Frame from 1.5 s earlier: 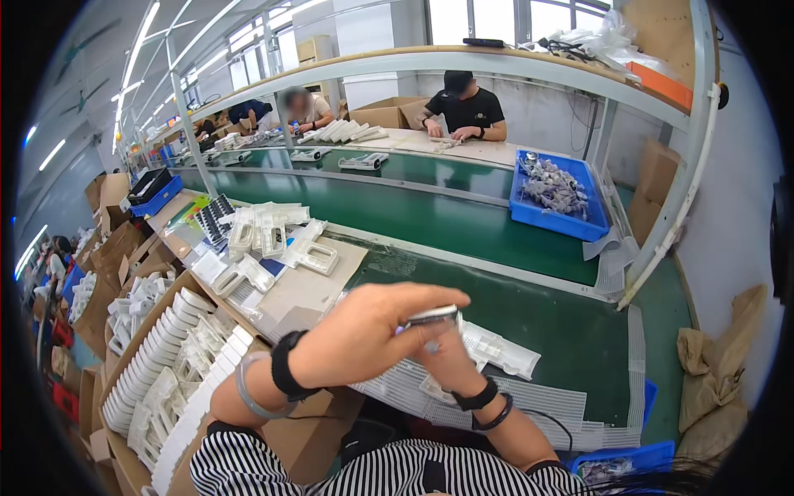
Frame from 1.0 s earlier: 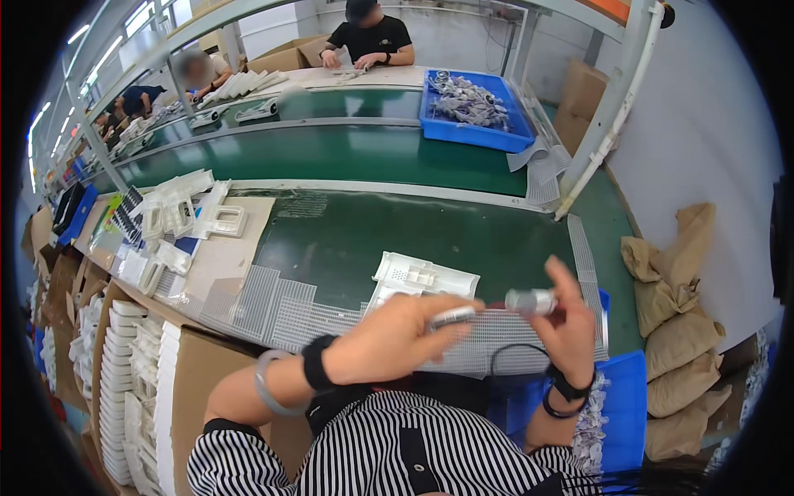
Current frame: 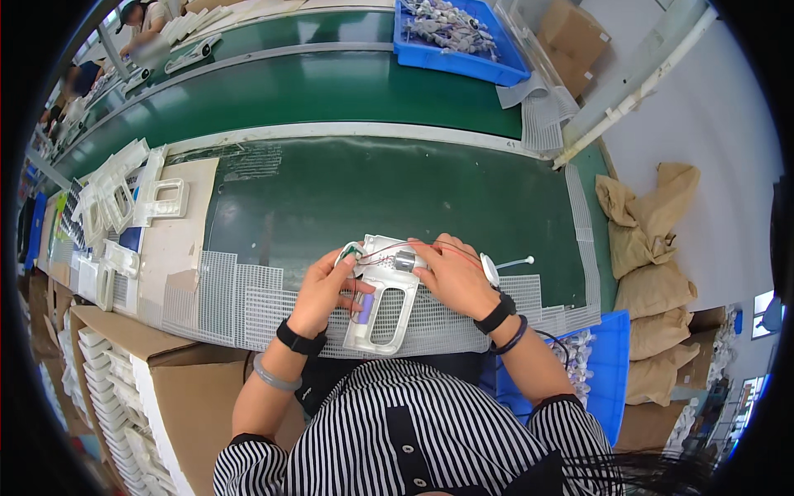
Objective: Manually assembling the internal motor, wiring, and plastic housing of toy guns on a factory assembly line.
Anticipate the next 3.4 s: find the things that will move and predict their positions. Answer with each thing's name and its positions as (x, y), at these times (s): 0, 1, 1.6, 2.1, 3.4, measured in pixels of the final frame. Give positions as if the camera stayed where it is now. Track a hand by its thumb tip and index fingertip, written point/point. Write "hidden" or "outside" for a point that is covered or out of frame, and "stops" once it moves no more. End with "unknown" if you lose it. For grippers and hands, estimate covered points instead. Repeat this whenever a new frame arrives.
white plastic toy gun housing half: (390, 281) (417, 288) (416, 284) (416, 282) (419, 291)
left hand: (351, 254)/(362, 250) (354, 259)/(341, 255) (352, 262)/(336, 248) (356, 263)/(346, 233) (338, 266)/(333, 246)

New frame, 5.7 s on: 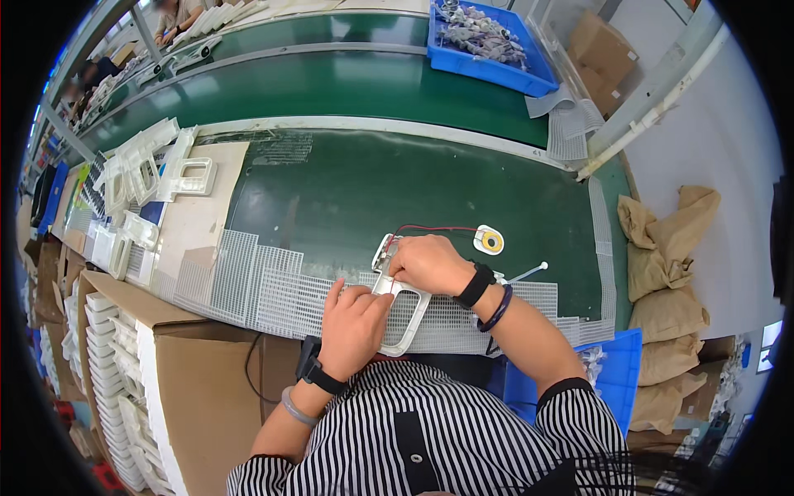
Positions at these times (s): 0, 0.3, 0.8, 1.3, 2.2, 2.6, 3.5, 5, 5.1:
white plastic toy gun housing half: (399, 291) (402, 288) (402, 289) (416, 282) (430, 287) (435, 283) (436, 273) (416, 266) (416, 266)
wired motor assembly with battery, nozzle and tube: (393, 252) (391, 251) (388, 251) (424, 265) (457, 264) (436, 264) (438, 267) (416, 260) (416, 261)
left hand: (381, 315)/(389, 293) (372, 319)/(386, 289) (374, 322)/(390, 292) (372, 324)/(388, 292) (472, 243)/(474, 222) (466, 226)/(465, 213) (461, 332)/(487, 317) (483, 283)/(491, 267) (483, 281)/(489, 267)
right hand: (397, 277)/(395, 275) (399, 276)/(397, 273) (396, 277)/(395, 272) (447, 266)/(443, 251) (460, 320)/(482, 292) (484, 297)/(493, 279) (468, 343)/(482, 301) (503, 298)/(513, 256) (502, 296)/(509, 256)

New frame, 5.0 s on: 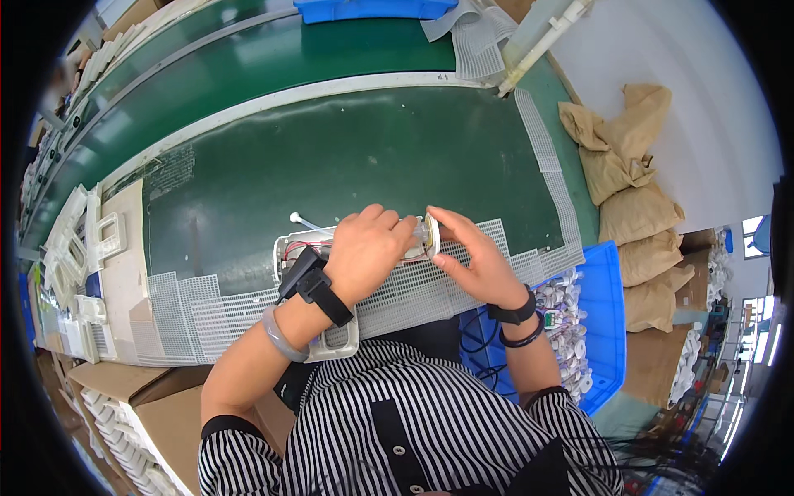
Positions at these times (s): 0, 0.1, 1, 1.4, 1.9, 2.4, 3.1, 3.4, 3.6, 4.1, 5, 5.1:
white plastic toy gun housing half: (326, 252) (327, 252) (329, 253) (332, 255) (333, 257) (331, 255) (331, 257) (386, 248) (364, 253) (347, 264) stops
wired motor assembly with battery, nozzle and tube: (324, 246) (325, 246) (329, 248) (330, 252) (329, 251) (328, 250) (328, 251) (302, 251) (359, 247) (334, 246) stops
left hand: (409, 246)/(413, 226) (409, 243)/(410, 226) (401, 248)/(409, 223) (399, 251)/(407, 225) (397, 251)/(407, 223) (398, 252)/(405, 224) (398, 255)/(407, 225) (373, 259)/(384, 235) (342, 268)/(352, 241) (335, 275)/(337, 260) (329, 281)/(333, 270) (333, 284)/(332, 271)
right hand: (434, 259)/(433, 208) (433, 257)/(430, 209) (433, 259)/(429, 215) (431, 262)/(430, 217) (426, 260)/(428, 219) (426, 253)/(423, 217) (422, 258)/(419, 217) (421, 258)/(417, 217) (425, 256)/(424, 216) (403, 267)/(401, 252) (403, 265)/(407, 255) (404, 261)/(409, 253)

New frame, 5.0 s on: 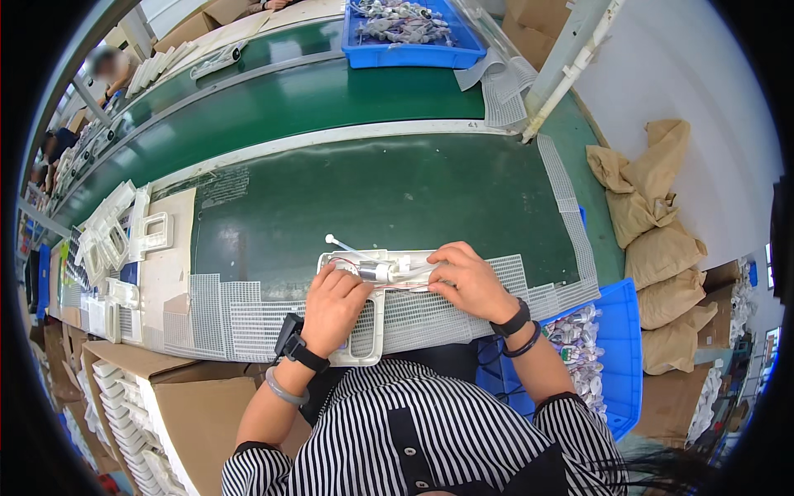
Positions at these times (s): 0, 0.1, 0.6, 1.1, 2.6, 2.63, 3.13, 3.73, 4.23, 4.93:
wired motor assembly with battery, nozzle and tube: (372, 270) (374, 271) (370, 269) (378, 271) (377, 269) (374, 269) (374, 274) (389, 266) (388, 266) (378, 270)
left hand: (364, 298)/(369, 288) (367, 301)/(367, 290) (366, 302)/(365, 286) (374, 301)/(374, 288) (371, 306)/(375, 289) (368, 305)/(371, 288) (372, 307)/(373, 289) (378, 286)/(388, 260) (370, 282)/(385, 252) (367, 262)/(371, 253)

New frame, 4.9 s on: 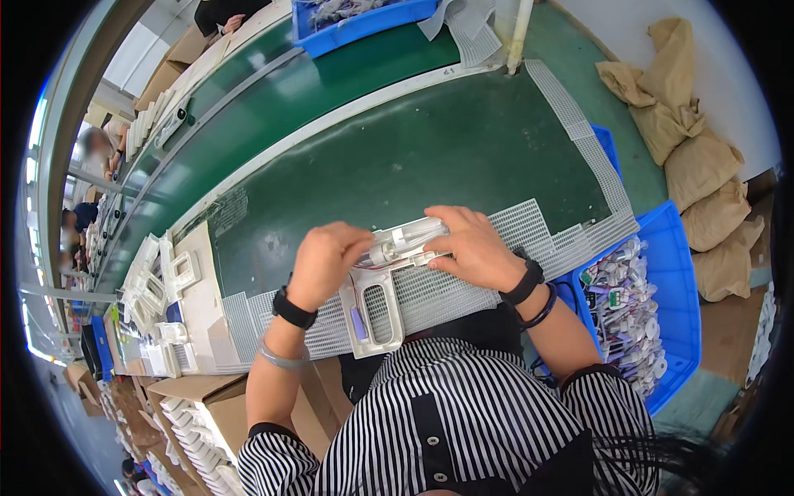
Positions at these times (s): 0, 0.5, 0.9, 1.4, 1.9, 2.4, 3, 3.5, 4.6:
white plastic toy gun housing half: (385, 266) (379, 271) (379, 269) (378, 270) (383, 266) (381, 268) (380, 299) (371, 249) (399, 257)
wired motor assembly with battery, nozzle and tube: (380, 252) (376, 255) (374, 255) (374, 255) (380, 250) (381, 252) (417, 265) (358, 258) (396, 256)
left hand: (367, 246)/(368, 236) (350, 288)/(349, 260) (357, 283)/(351, 257) (353, 282)/(349, 255) (365, 256)/(372, 243) (391, 246)/(406, 230) (425, 256)/(428, 237) (428, 269)/(427, 251) (413, 279)/(393, 237)

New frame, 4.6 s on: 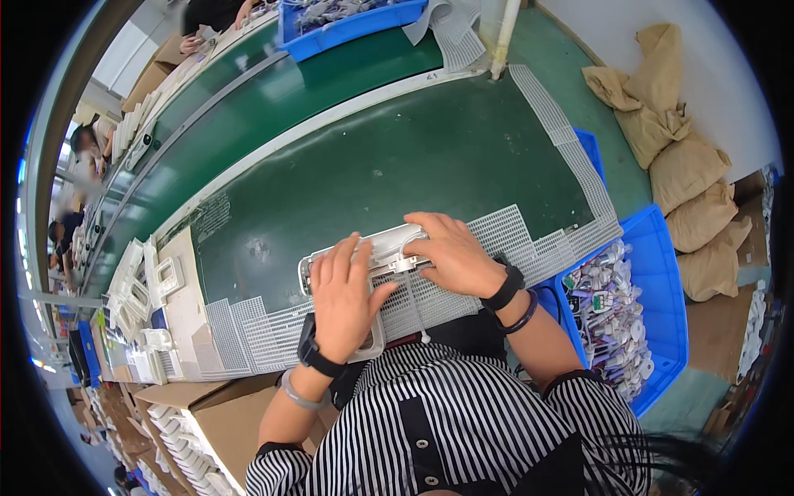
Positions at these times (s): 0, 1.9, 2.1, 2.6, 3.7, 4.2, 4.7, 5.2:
white plastic toy gun housing half: (378, 265) (387, 256) (393, 250) (407, 223) (270, 60) (286, 17) (237, 56) hidden
wired motor assembly with battery, nozzle and tube: (376, 264) (379, 238) (385, 231) (398, 206) (278, 66) (284, 23) (232, 58) hidden
left hand: (393, 287)/(372, 246) (326, 342)/(301, 329) (321, 356)/(303, 344) (264, 363)/(254, 357) (225, 301)/(220, 298) (268, 309)/(265, 308) (278, 326)/(275, 326) (269, 346)/(264, 342)
right hand: (426, 271)/(410, 254) (403, 214)/(396, 205) (406, 221)/(409, 216) (422, 187)/(423, 185) (280, 58)/(282, 62) (293, 42)/(295, 42) (223, 79)/(227, 75) unknown

